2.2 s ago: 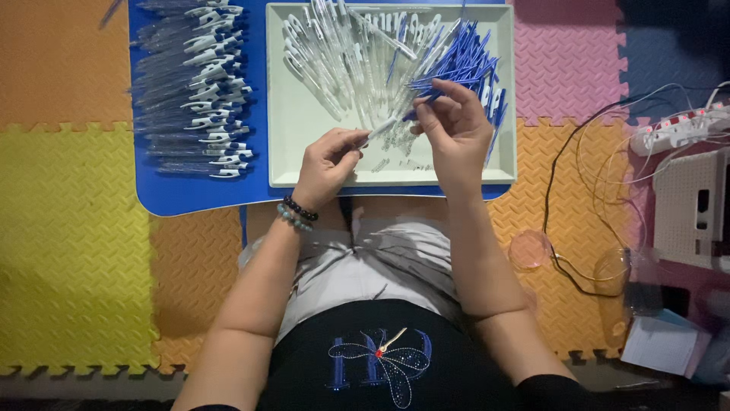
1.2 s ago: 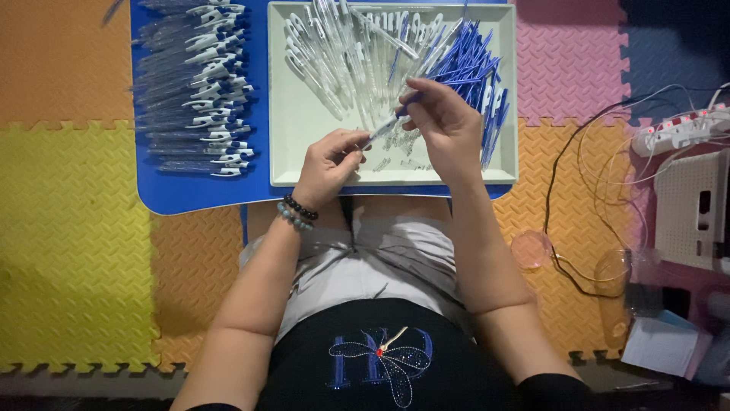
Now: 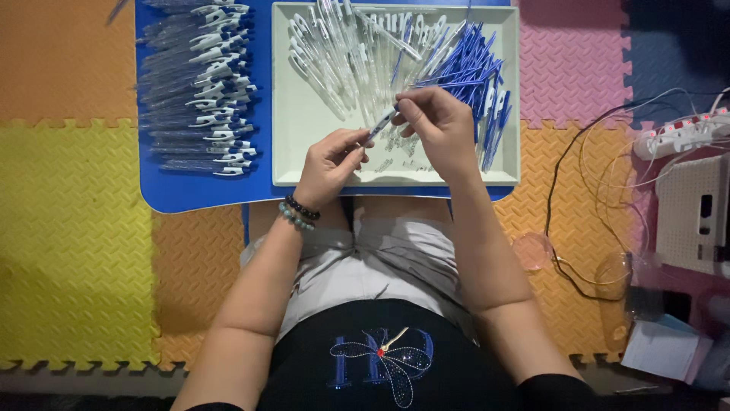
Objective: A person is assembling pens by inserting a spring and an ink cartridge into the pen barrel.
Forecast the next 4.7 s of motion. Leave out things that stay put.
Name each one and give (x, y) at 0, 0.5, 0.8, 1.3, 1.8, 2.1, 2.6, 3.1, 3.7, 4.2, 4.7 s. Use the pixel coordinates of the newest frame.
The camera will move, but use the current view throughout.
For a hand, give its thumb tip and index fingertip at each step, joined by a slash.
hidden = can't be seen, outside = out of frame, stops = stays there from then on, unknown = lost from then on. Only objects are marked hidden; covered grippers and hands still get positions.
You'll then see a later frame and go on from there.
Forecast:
clear pen barrel with white clip: (380, 127) (381, 129) (377, 126) (254, 104) (257, 121) (270, 107) stops
clear pen barrel with white clip: hidden hidden hidden hidden hidden hidden (303, 76) (298, 92) (381, 124) (382, 129) (385, 129)
left hand: (363, 150)/(370, 131) (365, 149)/(373, 131) (361, 147)/(368, 130) (254, 128)/(248, 109) (259, 142)/(249, 122) (300, 128)/(298, 116) (329, 103)/(322, 102) (307, 116)/(292, 91) (371, 140)/(381, 123) stops
right hand: (403, 102)/(399, 97) (404, 107)/(405, 107) (402, 109)/(406, 96) (426, 115)/(428, 106) (440, 114)/(440, 107) (430, 126)/(431, 120) (410, 140)/(411, 138) (408, 142)/(409, 139) (422, 104)/(425, 93) (413, 111)/(421, 105) (411, 112)/(414, 108)

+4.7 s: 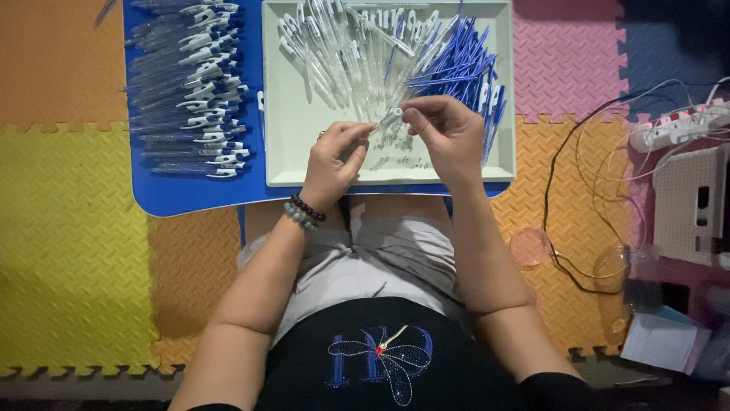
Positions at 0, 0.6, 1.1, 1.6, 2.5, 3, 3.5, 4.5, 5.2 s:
clear pen barrel with white clip: (378, 127) (361, 113) (357, 111) (353, 109) (370, 120) (374, 125) (361, 124) (367, 130) (373, 130)
thin blue ink cartridge: hidden hidden hidden (423, 92) (440, 86) (414, 90) hidden hidden hidden
left hand: (365, 141)/(374, 123) (349, 135)/(352, 103) (346, 131)/(353, 112) (346, 131)/(348, 115) (361, 135)/(361, 126) (364, 142)/(366, 131) (356, 136)/(360, 122) (362, 141)/(364, 128) (365, 141)/(367, 129)
right hand: (404, 108)/(406, 105) (460, 117)/(465, 110) (444, 92)/(446, 77) (429, 94)/(433, 88) (436, 82)/(439, 77) (408, 92)/(435, 71) (461, 97)/(462, 91) (423, 129)/(421, 120) (420, 114)/(422, 108)

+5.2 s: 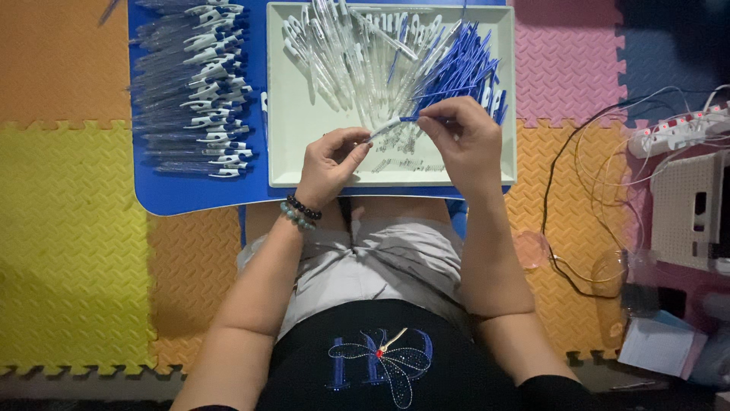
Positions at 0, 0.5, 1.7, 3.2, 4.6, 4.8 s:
clear pen barrel with white clip: (375, 132) (376, 134) (374, 131) (375, 132) (268, 95) (253, 103)
blue pen inner tube: (415, 119) (413, 106) (401, 113) hidden hidden hidden
left hand: (367, 144)/(370, 131) (370, 146)/(372, 133) (366, 145)/(368, 132) (369, 144)/(371, 132) (278, 104)/(280, 96) (263, 113)/(253, 99)
right hand: (423, 117)/(425, 112) (408, 107)/(414, 90) (407, 105)/(405, 102) (404, 107)/(409, 121) (455, 102)/(453, 118) (464, 107)/(463, 122)

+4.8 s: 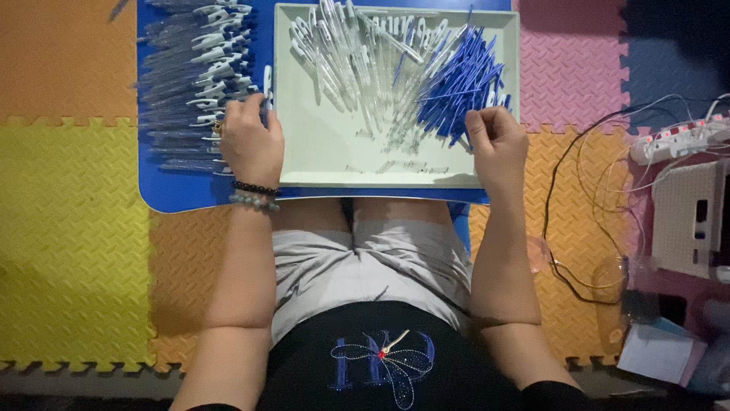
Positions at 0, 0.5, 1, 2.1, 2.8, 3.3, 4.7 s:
clear pen barrel with white clip: (267, 100) (272, 102) (275, 114) stops
clear pen barrel with white clip: hidden hidden hidden (303, 49) (387, 133) (388, 141) (377, 135)
left hand: (270, 112)/(260, 98) (277, 116)/(273, 106) (257, 95)/(263, 80) (320, 75)/(312, 51) (377, 154)/(381, 138) (380, 158)/(387, 144) (371, 150)/(378, 135)
right hand: (471, 110)/(469, 126) (506, 132)/(515, 119) (512, 137)/(515, 120) (421, 164)/(422, 166) (439, 115)/(443, 103) (430, 114)/(434, 107) (482, 105)/(483, 98)

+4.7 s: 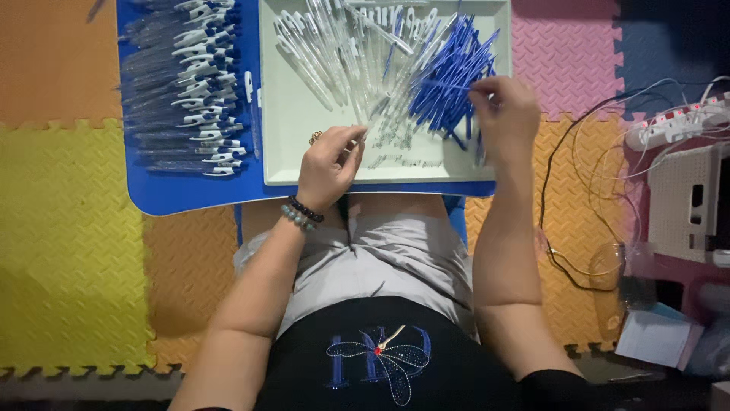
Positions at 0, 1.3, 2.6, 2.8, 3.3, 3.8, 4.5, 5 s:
thin blue ink cartridge: (459, 87) (408, 115) (391, 117) hidden hidden hidden hidden hidden
blue pen inner tube: hidden hidden hidden hidden (435, 116) (418, 101) (413, 102) (410, 103)
right hand: (472, 94)/(473, 88) (414, 100)/(420, 100) (421, 112)/(414, 100) (464, 119)/(467, 114) (433, 128)/(434, 106) (417, 101)/(436, 81) (405, 110)/(420, 83) (408, 105)/(412, 84)

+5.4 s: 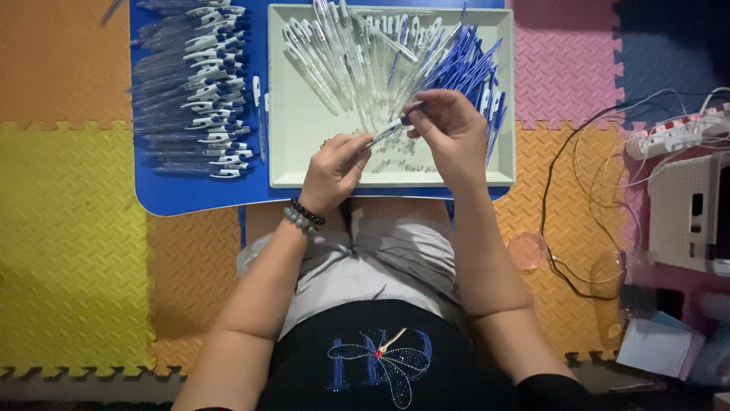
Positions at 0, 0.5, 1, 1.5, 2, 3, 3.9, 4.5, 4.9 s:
clear pen barrel with white clip: (379, 137) (378, 136) (378, 136) (379, 136) (378, 136) (377, 135) (244, 110) (258, 105) (258, 105)
clear pen barrel with white clip: hidden hidden hidden hidden hidden hidden hidden (301, 58) (310, 90)
left hand: (369, 152)/(376, 137) (369, 153)/(374, 134) (368, 153)/(375, 135) (368, 154)/(375, 134) (369, 150)/(376, 135) (368, 149)/(373, 134) (255, 129)/(243, 113) (325, 84)/(296, 43) (310, 103)/(296, 65)
right hand: (411, 113)/(418, 95) (412, 106)/(418, 87) (407, 110)/(415, 96) (406, 111)/(411, 101) (407, 113)/(408, 103) (406, 118)/(399, 114) (466, 115)/(462, 111) (406, 142)/(408, 144) (420, 131)/(423, 134)

